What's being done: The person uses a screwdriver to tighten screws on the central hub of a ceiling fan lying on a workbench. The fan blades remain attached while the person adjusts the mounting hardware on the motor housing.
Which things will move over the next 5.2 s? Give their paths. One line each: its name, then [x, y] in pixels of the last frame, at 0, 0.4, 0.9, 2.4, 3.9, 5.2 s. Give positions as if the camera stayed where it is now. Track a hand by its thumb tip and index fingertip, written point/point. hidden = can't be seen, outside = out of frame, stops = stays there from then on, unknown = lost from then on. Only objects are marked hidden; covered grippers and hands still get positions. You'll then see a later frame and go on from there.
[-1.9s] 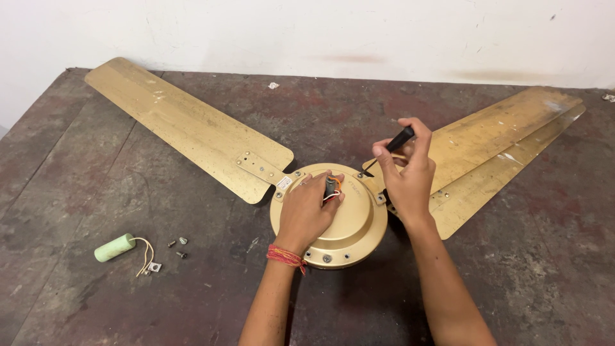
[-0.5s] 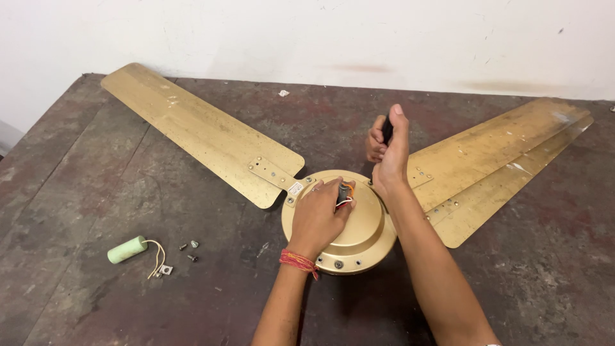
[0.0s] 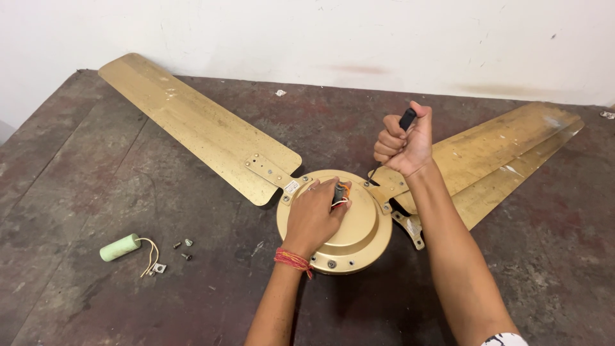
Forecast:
black-handled screwdriver: [403, 126] [408, 146] [399, 132] [392, 132] [395, 130] [393, 140]
right hand: [416, 99]/[408, 135] [451, 118]/[419, 135] [419, 100]/[402, 128] [408, 105]/[393, 128] [428, 113]/[393, 123] [387, 145]/[401, 109]

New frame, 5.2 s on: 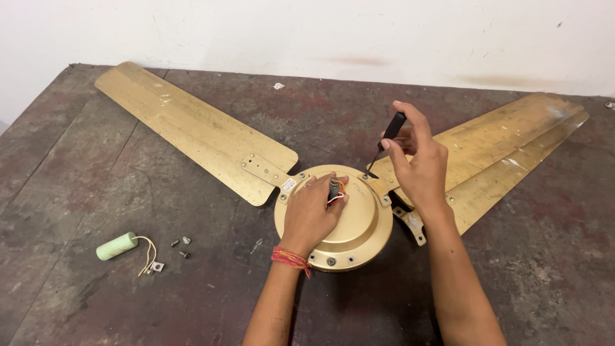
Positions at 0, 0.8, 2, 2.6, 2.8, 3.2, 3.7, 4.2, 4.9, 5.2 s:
right hand: [383, 140]/[396, 102] [376, 145]/[398, 113] [378, 148]/[389, 115] [376, 148]/[390, 111] [378, 149]/[387, 110] [375, 144]/[398, 110] [385, 147]/[393, 113] [383, 139]/[408, 115] [380, 143]/[397, 110] [383, 141]/[394, 113]

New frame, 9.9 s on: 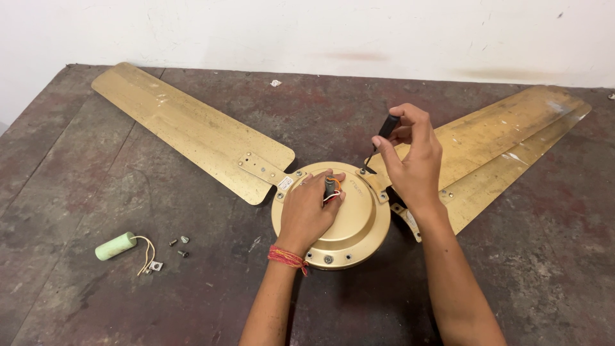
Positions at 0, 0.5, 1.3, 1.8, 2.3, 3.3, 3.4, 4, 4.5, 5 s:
right hand: [376, 137]/[396, 111] [369, 142]/[389, 115] [378, 140]/[383, 108] [380, 142]/[389, 112] [380, 139]/[385, 104] [384, 136]/[398, 105] [388, 136]/[399, 104] [386, 137]/[395, 104] [383, 137]/[395, 107] [379, 137]/[396, 109]

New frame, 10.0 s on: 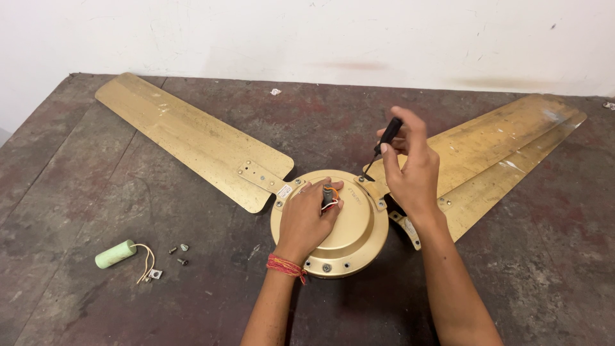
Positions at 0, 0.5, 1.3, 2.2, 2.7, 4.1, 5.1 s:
right hand: [384, 143]/[395, 109] [373, 148]/[394, 110] [376, 147]/[392, 112] [380, 147]/[391, 113] [380, 144]/[393, 113] [375, 144]/[396, 112] [371, 146]/[390, 114]

